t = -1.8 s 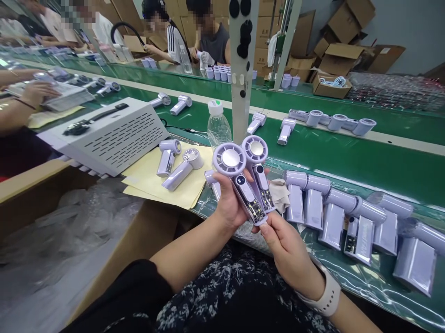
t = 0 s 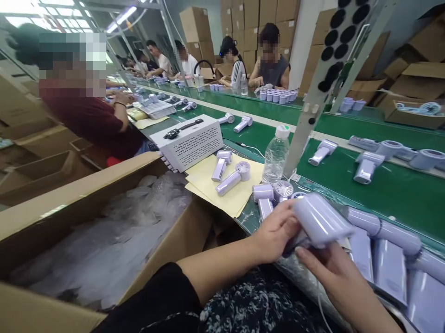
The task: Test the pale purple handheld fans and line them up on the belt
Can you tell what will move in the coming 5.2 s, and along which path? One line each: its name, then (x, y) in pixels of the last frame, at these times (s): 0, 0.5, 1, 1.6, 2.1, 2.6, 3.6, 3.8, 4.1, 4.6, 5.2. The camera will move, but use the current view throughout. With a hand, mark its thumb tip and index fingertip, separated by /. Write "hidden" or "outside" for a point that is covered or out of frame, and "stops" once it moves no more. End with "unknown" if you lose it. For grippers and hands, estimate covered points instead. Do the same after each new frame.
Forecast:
pale purple handheld fan: (321, 224) (311, 248) (316, 247) hidden hidden (316, 236) (344, 247) (343, 248) (343, 250) (285, 223) (316, 261)
pale purple handheld fan: (296, 231) (303, 210) stops
translucent white plastic bag: hidden hidden hidden hidden hidden (191, 196) (260, 203) (256, 199) (259, 204) (245, 220) (290, 208)
left hand: (292, 213)/(310, 208) (196, 182)/(199, 184) (296, 215)/(283, 215) (261, 219)/(265, 206) (176, 216)/(173, 212) (203, 184)/(201, 183) (282, 252)/(279, 230) (279, 233)/(277, 232) (284, 219)/(280, 228) (267, 206)/(266, 186) (288, 234)/(336, 218)
right hand: (299, 246)/(295, 223) (302, 254)/(290, 242) (300, 266)/(299, 236) unknown

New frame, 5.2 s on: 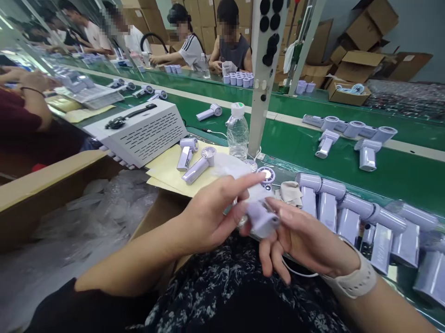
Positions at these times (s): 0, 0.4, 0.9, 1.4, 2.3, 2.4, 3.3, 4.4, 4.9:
pale purple handheld fan: (259, 216) (183, 220) hidden hidden hidden hidden hidden hidden hidden
pale purple handheld fan: (266, 180) (266, 180) (266, 180) (266, 180) (259, 176) (275, 180) (234, 175) (209, 189) (231, 186)
pale purple handheld fan: (368, 154) (368, 154) (368, 154) (382, 153) (332, 164) (310, 180) (260, 165) (208, 161) (230, 169)
pale purple handheld fan: (326, 142) (326, 142) (326, 142) (326, 142) (326, 142) (326, 142) (326, 142) (356, 148) (296, 149)
white charging cable: (299, 273) (299, 273) (299, 273) (299, 273) (299, 273) (299, 273) (270, 250) (284, 267) (284, 267)
translucent white plastic bag: (233, 176) (182, 216) hidden hidden hidden hidden hidden hidden hidden
left hand: (238, 201)/(263, 173) (179, 183)/(179, 181) unknown
right hand: (267, 212)/(246, 210) (286, 230)/(275, 220) (305, 223)/(296, 217) (370, 156)/(373, 155) (344, 199)/(335, 191) (309, 212)/(296, 201) (260, 219)/(259, 232) (324, 148)/(342, 153) (315, 159)/(309, 163)

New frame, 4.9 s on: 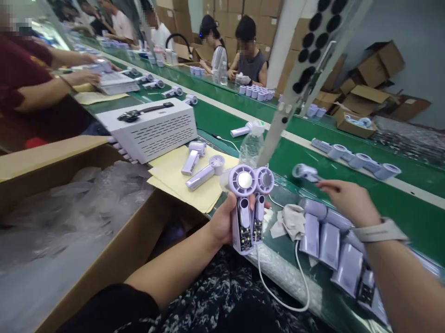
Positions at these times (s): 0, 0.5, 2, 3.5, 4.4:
pale purple handheld fan: (242, 203) hidden (281, 215) (295, 225) (313, 233)
pale purple handheld fan: (261, 199) (400, 256) (378, 263) (364, 259) (398, 278)
pale purple handheld fan: (307, 174) (282, 199) stops
right hand: (324, 187)/(317, 190) (319, 266)/(309, 235) (341, 265)/(324, 255) (352, 251)/(325, 238) (388, 266)/(372, 253)

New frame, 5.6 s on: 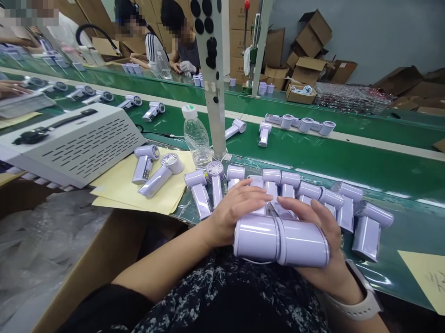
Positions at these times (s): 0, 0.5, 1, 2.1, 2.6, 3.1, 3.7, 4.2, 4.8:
pale purple handheld fan: (257, 235) (242, 194) (209, 195) hidden hidden hidden hidden hidden hidden
pale purple handheld fan: (300, 240) (367, 217) (416, 248) hidden hidden hidden hidden hidden hidden
pale purple handheld fan: (235, 129) (235, 129) (235, 129) (235, 129) (206, 107) (132, 52) (219, 194) (203, 198) (202, 182)
pale purple handheld fan: (264, 133) (264, 133) (264, 133) (264, 133) (264, 133) (235, 124) (228, 172) (227, 191) (204, 174)
white charging cable: (259, 263) (259, 263) (259, 263) (259, 263) (259, 263) (259, 263) (259, 263) (259, 263) (247, 254)
left hand: (259, 230)/(267, 213) (238, 170)/(224, 150) (199, 174)/(212, 141) (206, 161)/(207, 165) unknown
right hand: (286, 249)/(313, 210) (358, 215)/(354, 183) (391, 284)/(365, 189) (321, 148)/(327, 144) unknown

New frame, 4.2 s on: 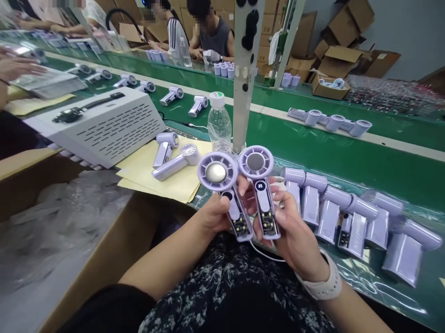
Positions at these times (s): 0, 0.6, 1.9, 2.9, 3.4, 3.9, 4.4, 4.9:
pale purple handheld fan: (225, 191) (224, 173) (228, 179) (269, 181) (290, 185) (289, 186) (289, 189) (298, 189)
pale purple handheld fan: (261, 188) (247, 172) (254, 171) (316, 195) (312, 201) (312, 204) (310, 208) (308, 209)
white charging cable: (268, 256) (268, 255) (264, 261) (294, 261) stops
left hand: (224, 199)/(238, 196) (202, 162)/(234, 179) (203, 176)/(242, 190) (278, 207)/(278, 183) (288, 206)/(280, 186) (287, 208)/(278, 188) (286, 209)/(278, 193) (284, 204)/(279, 186)
right hand: (273, 209)/(272, 205) (250, 223)/(251, 221) (260, 211)/(257, 236) (314, 210)/(305, 198) (313, 218)/(307, 202) (316, 216)/(303, 201) (313, 217)/(302, 209) (319, 218)/(307, 210)

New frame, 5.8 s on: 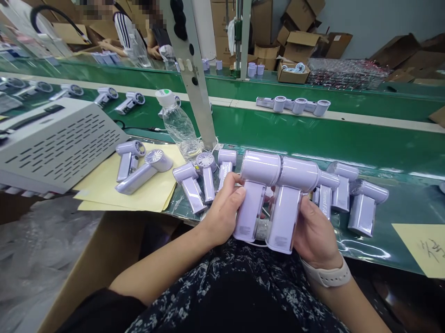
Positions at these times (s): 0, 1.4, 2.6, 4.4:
pale purple handheld fan: (255, 191) (226, 176) hidden (176, 204)
pale purple handheld fan: (290, 199) (270, 210) (294, 204) (415, 222)
left hand: (249, 186)/(247, 188) (224, 174)/(234, 176) unknown
right hand: (299, 193)/(282, 195) (258, 222)/(264, 207) (308, 190)/(287, 187) (411, 220)/(440, 166)

